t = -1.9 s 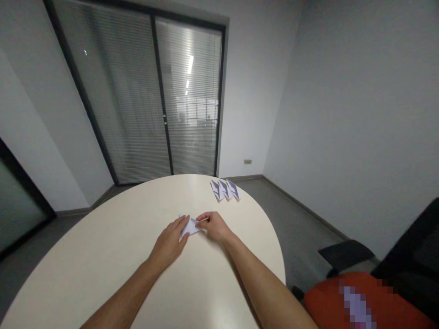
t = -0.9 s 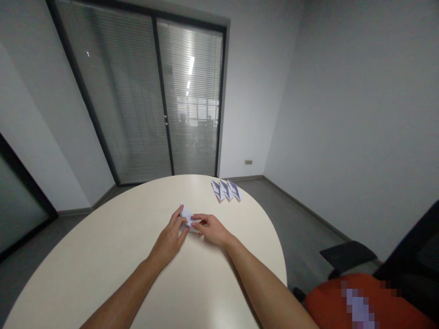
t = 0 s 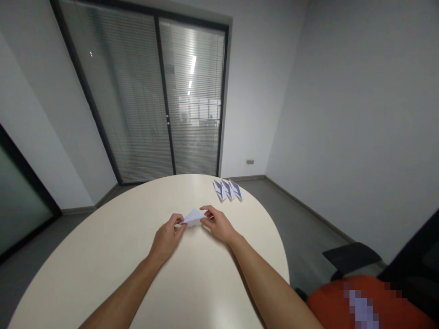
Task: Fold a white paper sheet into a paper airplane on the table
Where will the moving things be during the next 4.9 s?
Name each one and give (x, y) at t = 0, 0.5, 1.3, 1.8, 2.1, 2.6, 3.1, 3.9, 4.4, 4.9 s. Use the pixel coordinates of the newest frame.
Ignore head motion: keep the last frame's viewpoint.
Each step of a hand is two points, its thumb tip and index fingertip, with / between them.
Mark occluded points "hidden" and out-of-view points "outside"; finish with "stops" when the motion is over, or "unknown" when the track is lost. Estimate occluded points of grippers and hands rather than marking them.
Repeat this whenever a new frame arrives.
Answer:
white folded paper: (193, 218) (193, 227) (191, 230) (194, 232) (193, 232) (192, 230) (191, 230) (192, 229) (190, 231) (194, 230)
left hand: (185, 224)/(184, 222) (182, 228)/(189, 226) (190, 233)/(192, 224) (190, 234)/(195, 224) (193, 237)/(193, 222) (191, 236)/(192, 223) (189, 235)/(192, 222) (189, 234)/(193, 223) (190, 234)/(196, 221) (192, 236)/(194, 223)
right hand: (202, 221)/(201, 212) (197, 229)/(194, 227) (194, 233)/(191, 220) (197, 232)/(191, 219) (198, 231)/(191, 219) (196, 231)/(193, 216) (192, 235)/(194, 222) (191, 248)/(195, 228) (192, 230)/(191, 218) (196, 240)/(193, 220)

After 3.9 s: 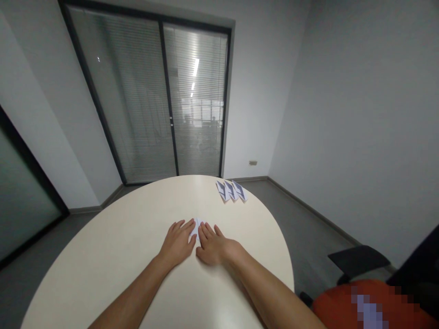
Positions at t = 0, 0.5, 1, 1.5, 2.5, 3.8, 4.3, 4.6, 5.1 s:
white folded paper: (196, 229) (194, 231) (198, 230) (199, 230) (196, 224) (196, 212) (196, 221) (200, 221) (199, 226)
left hand: (193, 234)/(197, 223) (194, 234)/(200, 222) (196, 236)/(198, 223) (197, 237)/(198, 225) (192, 221)/(194, 217) (178, 214)/(176, 215) (176, 220)/(175, 216) (192, 227)/(195, 215) (198, 236)/(198, 222)
right hand: (195, 248)/(199, 228) (196, 230)/(195, 218) (201, 240)/(197, 220) (203, 237)/(200, 229) (202, 221)/(197, 215) (216, 207)/(216, 208) (216, 213)/(215, 213) (217, 215)/(216, 214) (202, 221)/(200, 213)

